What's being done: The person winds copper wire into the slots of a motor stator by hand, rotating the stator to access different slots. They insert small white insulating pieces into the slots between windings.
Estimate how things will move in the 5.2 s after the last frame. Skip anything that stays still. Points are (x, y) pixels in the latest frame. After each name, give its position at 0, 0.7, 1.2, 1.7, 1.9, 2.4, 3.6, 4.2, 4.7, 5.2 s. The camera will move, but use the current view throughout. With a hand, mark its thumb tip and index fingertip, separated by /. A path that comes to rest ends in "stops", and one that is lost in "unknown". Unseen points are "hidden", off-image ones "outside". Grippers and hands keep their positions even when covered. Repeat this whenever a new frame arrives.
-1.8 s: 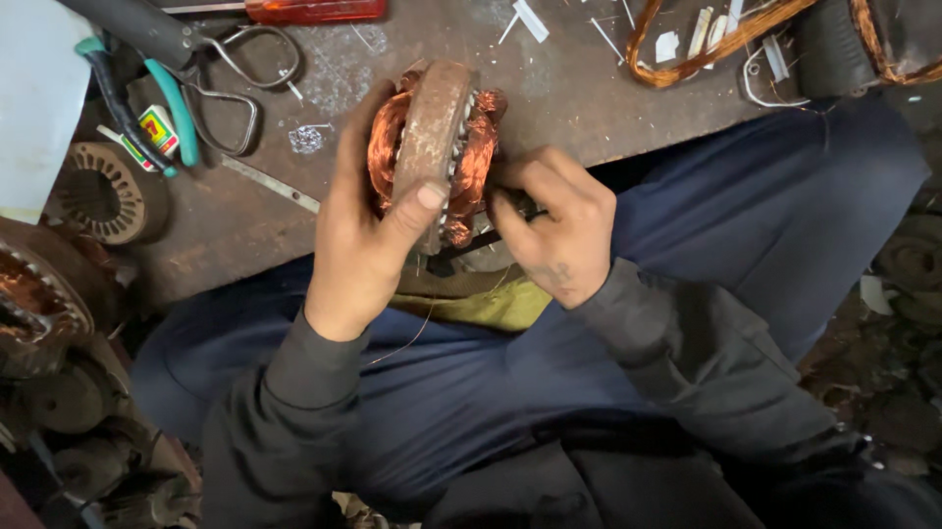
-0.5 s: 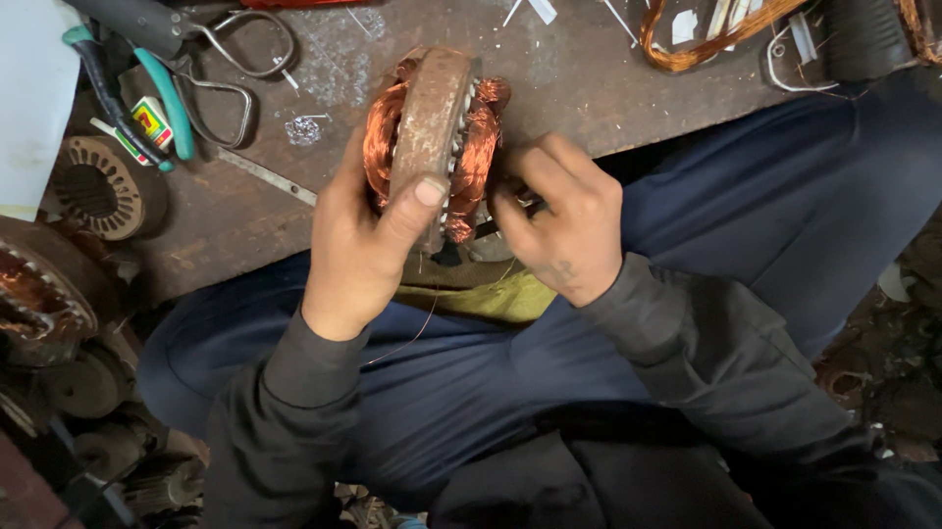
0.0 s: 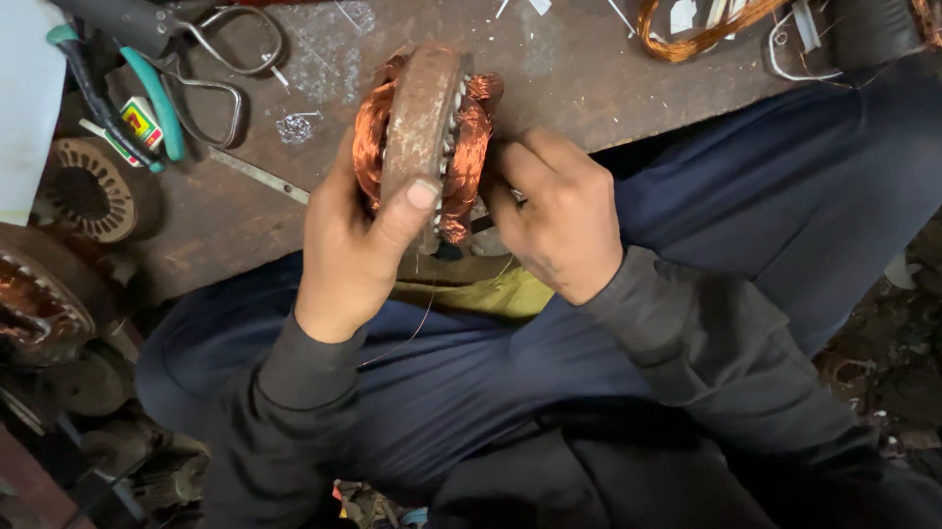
motor stator with copper windings: (425, 141) (430, 150) (430, 144) (429, 135) (431, 138) (429, 137) (432, 141) (429, 136) (429, 143) (404, 204)
left hand: (430, 185)/(404, 111) (429, 189)/(408, 102) (431, 185)/(416, 118) (431, 180)/(416, 117) (431, 183)/(416, 110) (434, 191)/(394, 91) (428, 178)/(411, 96) (430, 174)/(399, 94) (414, 166)/(404, 80) (414, 174)/(262, 76)
right hand: (495, 179)/(497, 171) (515, 194)/(496, 175) (512, 197)/(500, 181) (499, 184)/(497, 163) (493, 184)/(499, 160) (494, 190)/(495, 157) (517, 213)/(466, 177) (518, 200)/(478, 175) (514, 207)/(461, 182) (407, 97)/(389, 39)

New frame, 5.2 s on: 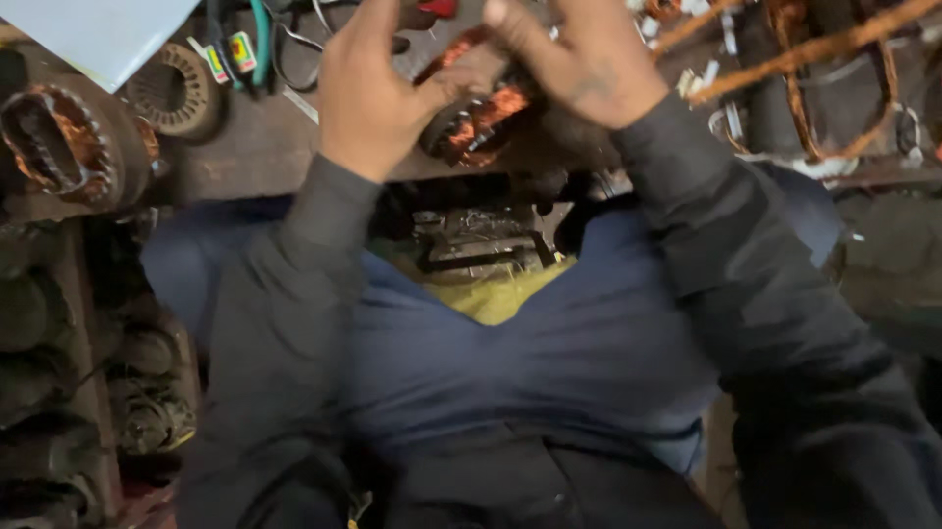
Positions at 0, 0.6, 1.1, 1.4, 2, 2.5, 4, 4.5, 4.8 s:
motor stator with copper windings: (474, 97) (498, 73) (500, 168) (506, 164) (523, 153) (545, 170) (475, 124) (467, 123) (462, 124)
left hand: (487, 80)/outside (346, 154)/(306, 142) (510, 180)/(501, 133) (512, 196)/(503, 153) (512, 142)/(537, 109) (509, 116)/(555, 122) (380, 158)/(450, 104) (438, 142)/(441, 80) (415, 137)/(440, 90)
right hand: (511, 11)/outside (513, 35)/(513, 34) (449, 220)/(486, 122) (459, 221)/(493, 124) (534, 212)/(557, 105) (616, 186)/(596, 140) (490, 161)/(493, 94) (512, 101)/(505, 55) (509, 102)/(502, 61)

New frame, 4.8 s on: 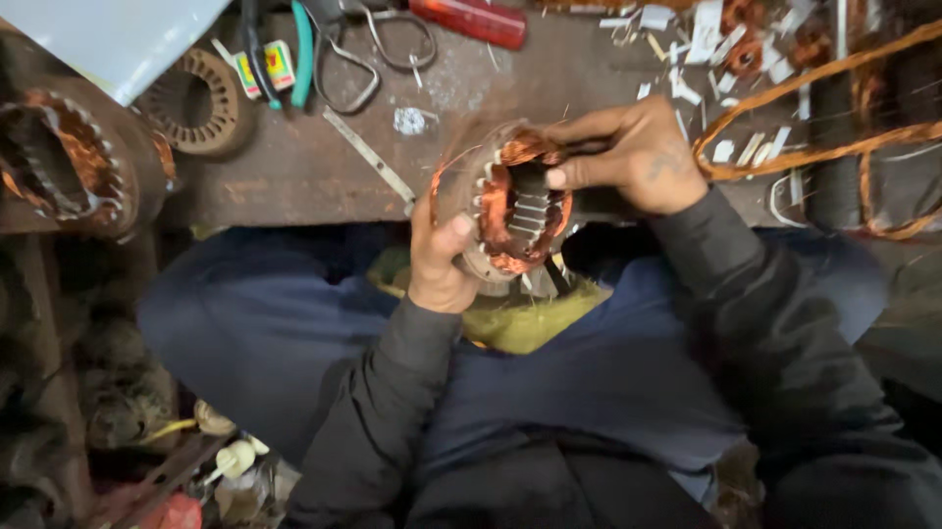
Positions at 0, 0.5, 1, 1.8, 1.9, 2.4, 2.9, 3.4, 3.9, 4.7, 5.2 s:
motor stator with copper windings: (502, 198) (500, 191) (504, 195) (482, 190) (479, 190) (474, 191) (495, 189) (514, 208) (516, 266) (527, 278) (501, 239)
left hand: (459, 223)/(480, 156) (479, 200)/(484, 150) (474, 209)/(488, 168) (398, 195)/(453, 153) (394, 195)/(450, 152) (390, 195)/(447, 149) (415, 200)/(446, 150) (460, 199)/(477, 171) (505, 225)/(548, 211) (499, 248)/(509, 238) (476, 200)/(496, 182)
right hand: (554, 180)/(548, 129) (541, 158)/(552, 123) (550, 163)/(555, 126) (596, 165)/(602, 139) (641, 146)/(635, 134) (831, 112)/(821, 94) (528, 282)/(511, 213) (560, 295)/(574, 233) (577, 311)/(575, 284) (597, 317)/(607, 289) (555, 333)/(580, 269)

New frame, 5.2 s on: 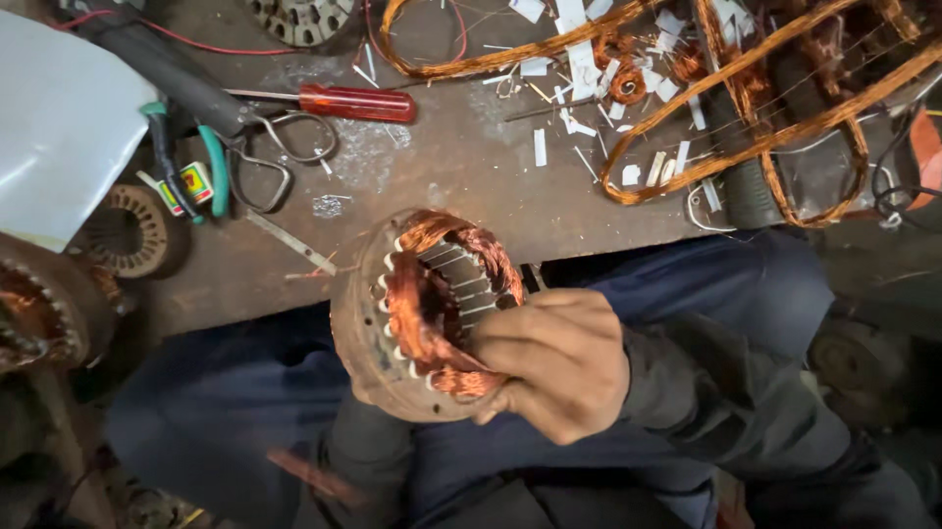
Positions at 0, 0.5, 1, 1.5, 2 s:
motor stator with copper windings: (427, 313) (430, 302) (434, 280) (407, 277) (415, 271)
left hand: (408, 268)/(432, 239) (387, 261)/(422, 215) (322, 297)/(392, 234) (298, 301)/(359, 237) (310, 307)/(361, 233)
right hand: (476, 416)/(486, 351) (448, 416)/(462, 346) (423, 399)/(419, 338) (562, 265)/(541, 248) (569, 256)/(565, 205)

